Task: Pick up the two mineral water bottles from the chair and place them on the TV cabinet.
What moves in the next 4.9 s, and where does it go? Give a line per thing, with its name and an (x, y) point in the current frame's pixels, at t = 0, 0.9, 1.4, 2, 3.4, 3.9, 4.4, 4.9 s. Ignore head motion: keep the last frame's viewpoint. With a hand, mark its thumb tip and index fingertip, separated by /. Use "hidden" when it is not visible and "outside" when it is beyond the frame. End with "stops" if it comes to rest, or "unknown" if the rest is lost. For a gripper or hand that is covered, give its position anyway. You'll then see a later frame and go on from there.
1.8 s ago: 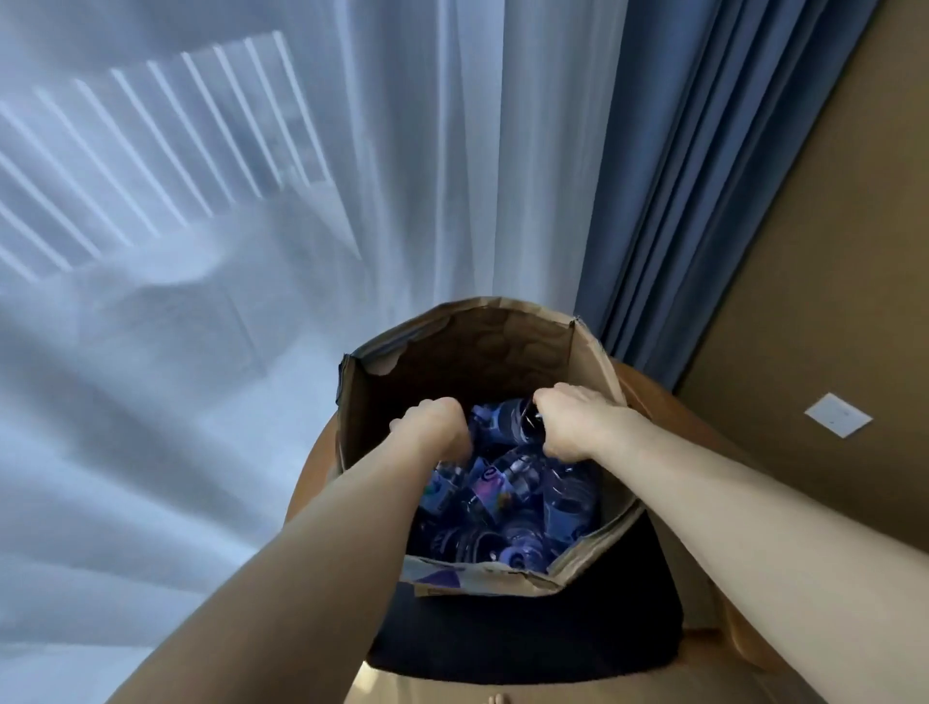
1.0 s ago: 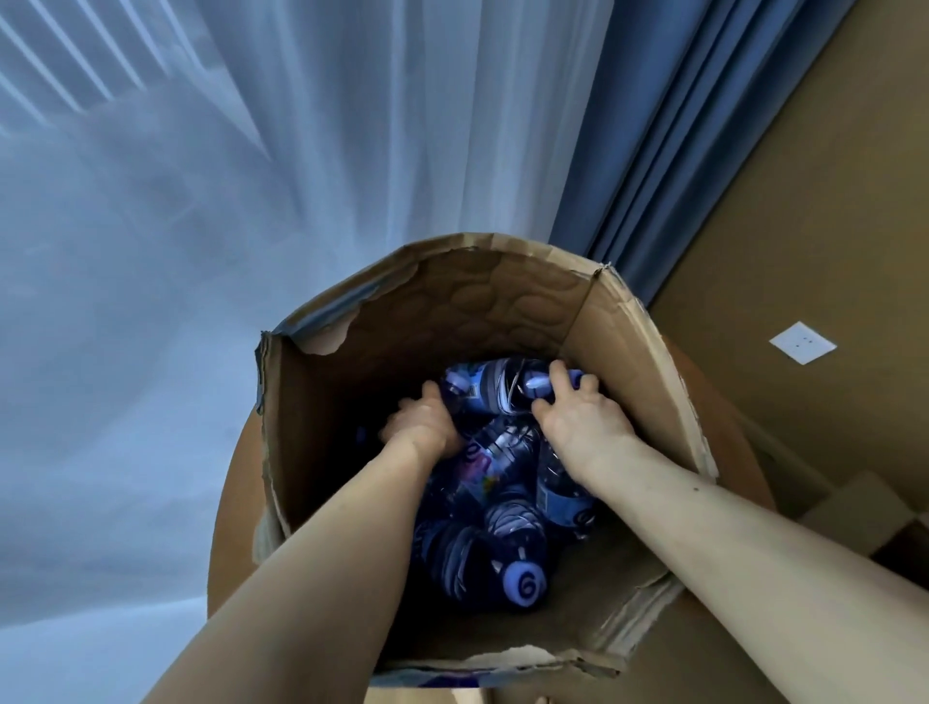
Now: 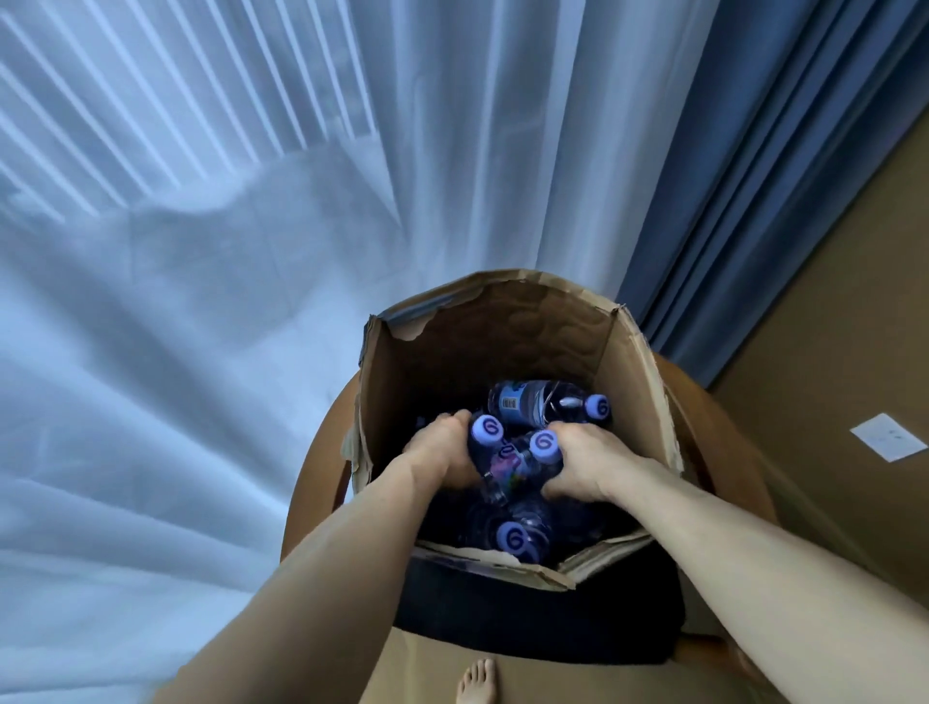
purple-capped water bottle: (483, 444) (519, 315) hidden hidden hidden hidden hidden hidden
purple-capped water bottle: (547, 462) (830, 286) hidden hidden hidden hidden hidden hidden
left hand: (489, 478)/(472, 430) (673, 227)/(549, 66) unknown
right hand: (540, 494)/(546, 448) (736, 122)/outside unknown

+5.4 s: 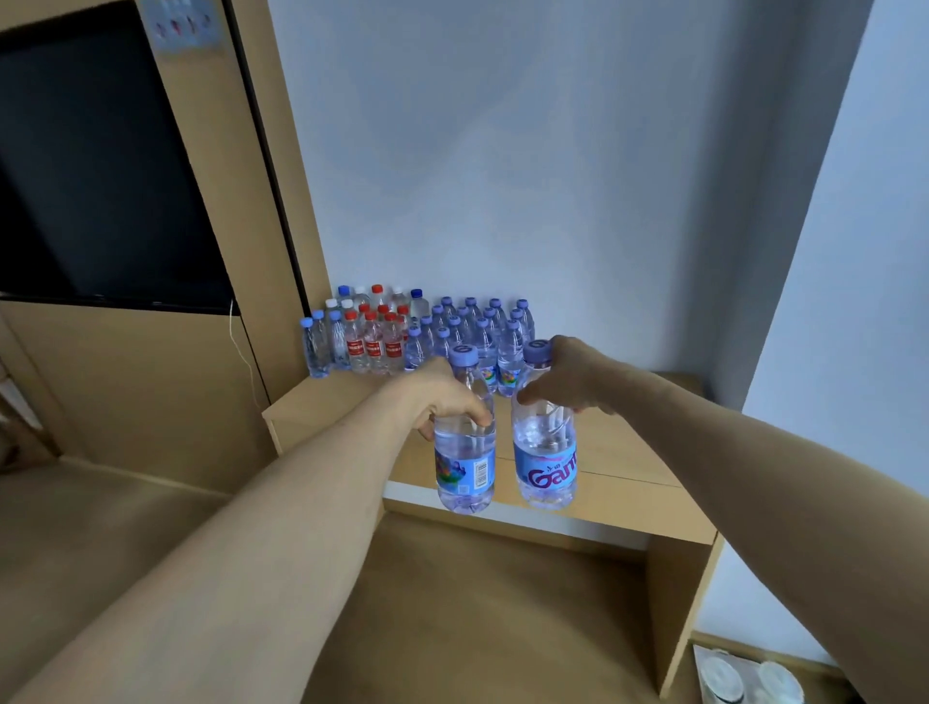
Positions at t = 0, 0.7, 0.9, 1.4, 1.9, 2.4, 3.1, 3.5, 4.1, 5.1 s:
purple-capped water bottle: (464, 434) (449, 375) (457, 376) (478, 369) (477, 367) (475, 370) (475, 370) (474, 369) (472, 371) hidden
purple-capped water bottle: (544, 430) (487, 367) (490, 370) (504, 369) (503, 361) (501, 359) (499, 360) (499, 363) (496, 364) (482, 369)
left hand: (491, 424)/(467, 394) (464, 367)/(462, 353) (472, 369)/(470, 354) (492, 364)/(480, 349) (484, 358)/(486, 341) (478, 354)/(480, 336) (480, 355)/(479, 335) (480, 355)/(478, 336) (474, 362)/(476, 338) (565, 320)/(574, 307)
right hand: (514, 398)/(524, 363) (477, 355)/(496, 341) (482, 362)/(499, 348) (494, 361)/(510, 349) (496, 353)/(513, 344) (510, 345)/(511, 345) (508, 341)/(501, 339) (502, 347)/(504, 340) (503, 347)/(504, 345) (590, 333)/(600, 328)

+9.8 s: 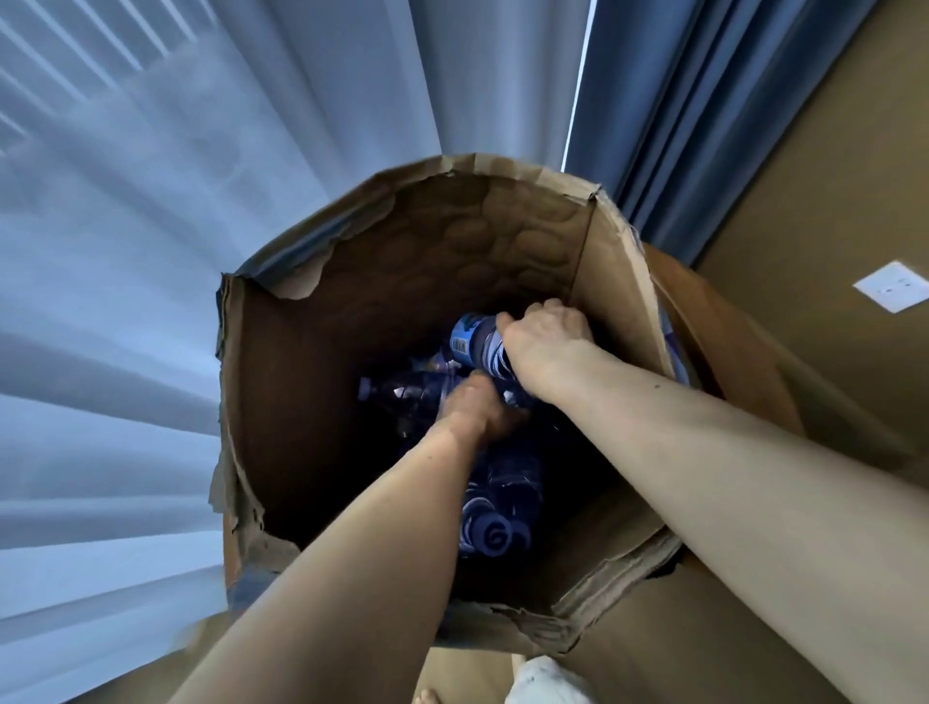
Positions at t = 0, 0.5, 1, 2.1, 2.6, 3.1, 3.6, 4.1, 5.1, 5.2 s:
purple-capped water bottle: (486, 345) (432, 340) (401, 357) (421, 385) (233, 504) hidden hidden hidden hidden hidden
purple-capped water bottle: hidden hidden hidden (470, 424) (416, 412) hidden hidden hidden hidden hidden
left hand: (531, 414)/(497, 382) (527, 437)/(498, 380) (503, 432)/(481, 368) (414, 378)/(400, 314) (249, 400)/(228, 387) unknown
right hand: (522, 374)/(508, 309) (472, 321)/(453, 310) (445, 351)/(487, 367) (451, 442)/(444, 379) (363, 362)/(365, 331) unknown

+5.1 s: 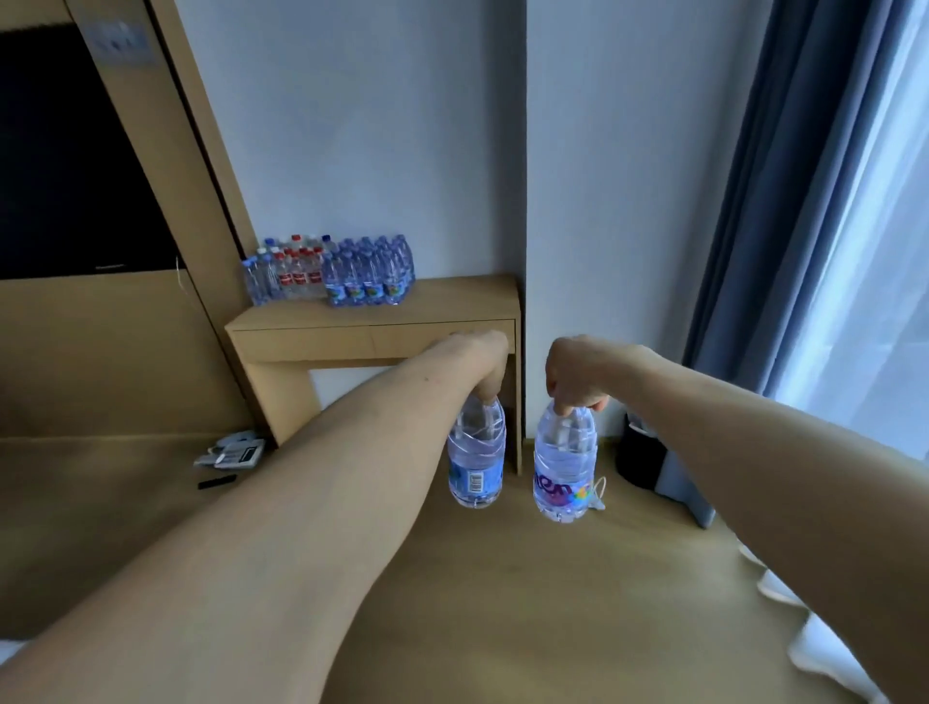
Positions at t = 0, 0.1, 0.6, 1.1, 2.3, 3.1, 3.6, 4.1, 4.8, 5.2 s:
purple-capped water bottle: (476, 446) (448, 425) (398, 345) (409, 295) (421, 263) stops
purple-capped water bottle: (565, 456) (526, 430) (450, 344) (443, 294) (442, 263) stops
left hand: (492, 401)/(481, 384) (461, 380)/(448, 368) (399, 308)/(391, 301) (407, 265)/(403, 257) (424, 242)/(419, 239) (420, 245)/(421, 247) (420, 243)/(421, 241) (420, 241)/(422, 238) (420, 245)/(421, 240) (425, 239)/(425, 229)
right hand: (556, 411)/(555, 390) (515, 391)/(518, 372) (440, 311)/(439, 304) (433, 267)/(435, 261) (437, 244)/(438, 243) (433, 240)/(436, 238) (431, 240)/(435, 238) (435, 243)/(437, 241) (437, 244)/(438, 242) (436, 234)/(439, 230)

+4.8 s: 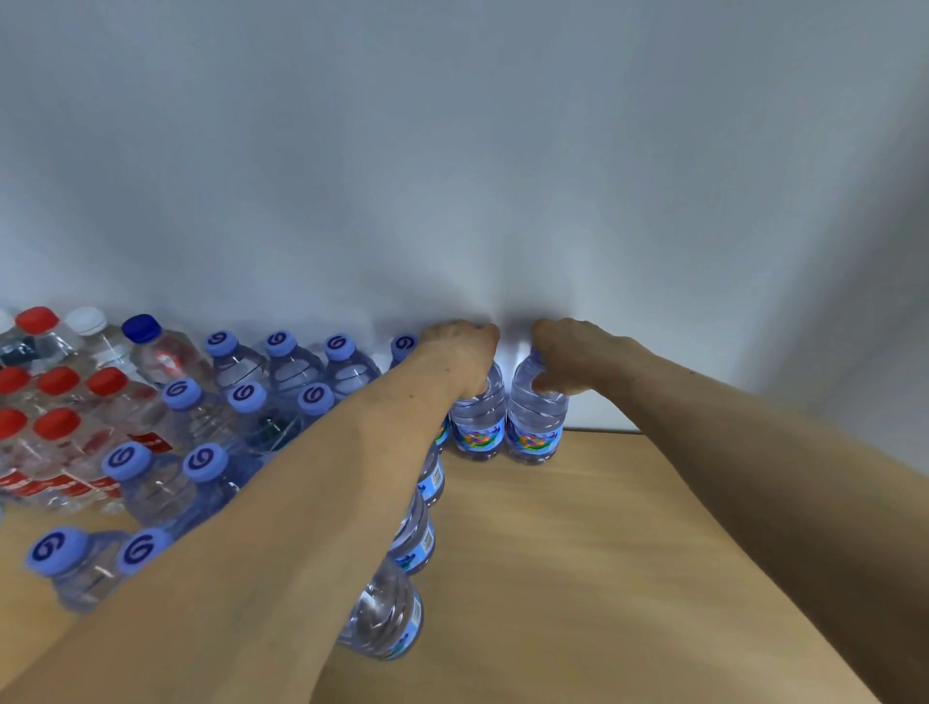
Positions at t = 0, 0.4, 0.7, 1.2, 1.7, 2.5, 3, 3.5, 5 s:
left hand: (476, 370)/(477, 337) (498, 370)/(496, 316) (624, 288)/(619, 262) outside unknown
right hand: (541, 381)/(542, 358) (553, 375)/(560, 345) (690, 312)/(695, 276) unknown

